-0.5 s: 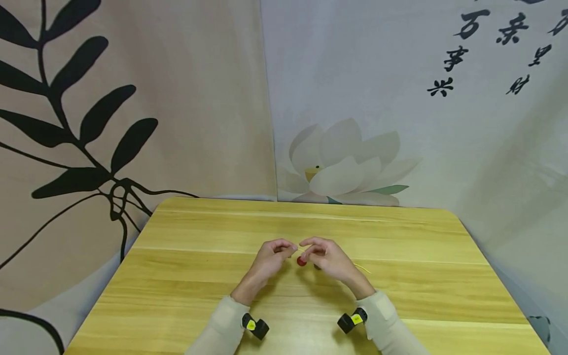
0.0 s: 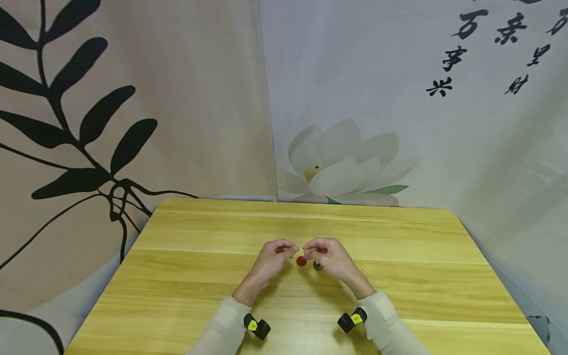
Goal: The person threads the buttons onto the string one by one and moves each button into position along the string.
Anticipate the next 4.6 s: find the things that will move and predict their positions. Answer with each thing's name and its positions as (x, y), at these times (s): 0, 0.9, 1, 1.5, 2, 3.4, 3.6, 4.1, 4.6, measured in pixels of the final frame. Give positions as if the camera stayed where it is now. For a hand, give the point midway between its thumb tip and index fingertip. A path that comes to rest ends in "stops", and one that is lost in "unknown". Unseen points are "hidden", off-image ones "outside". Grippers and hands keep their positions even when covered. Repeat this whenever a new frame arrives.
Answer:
left hand: (292, 248) (293, 254) (294, 255) (297, 258) (297, 262) (298, 256) (298, 255) (295, 253) (294, 252)
right hand: (300, 251) (307, 246) (309, 246) (315, 244) stops

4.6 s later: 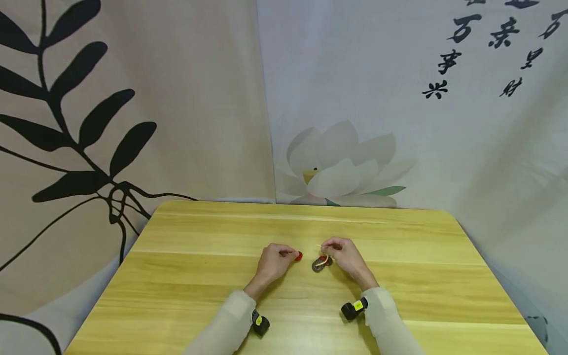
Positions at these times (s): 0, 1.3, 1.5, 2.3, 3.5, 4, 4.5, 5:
red button: (298, 256) (289, 247) (289, 246) (287, 240) (293, 243) stops
yellow string: (325, 260) (318, 260) (318, 260) (317, 260) (317, 250) stops
left hand: (293, 254) (283, 245) (282, 244) (280, 238) (286, 240) stops
right hand: (316, 248) (310, 243) (309, 244) (304, 244) (297, 246) stops

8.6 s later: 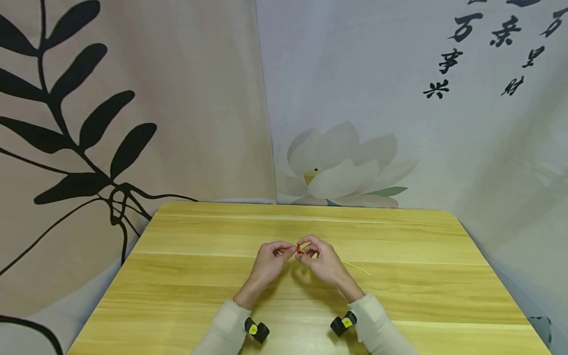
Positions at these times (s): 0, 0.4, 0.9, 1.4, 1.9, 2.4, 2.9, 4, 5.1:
red button: (298, 249) (299, 250) (300, 249) (300, 249) (301, 252) (302, 252) (304, 252) (307, 253) (310, 257)
right hand: (291, 250) (291, 250) (293, 248) (294, 250) (295, 252) (296, 253) (298, 253) (301, 253) (304, 257)

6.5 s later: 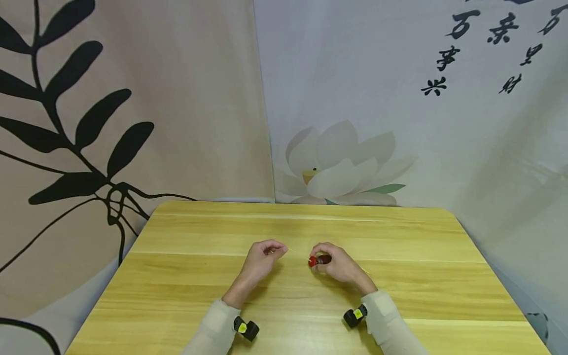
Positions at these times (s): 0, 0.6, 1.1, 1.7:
left hand: (281, 249) (276, 255) (274, 257) (272, 258)

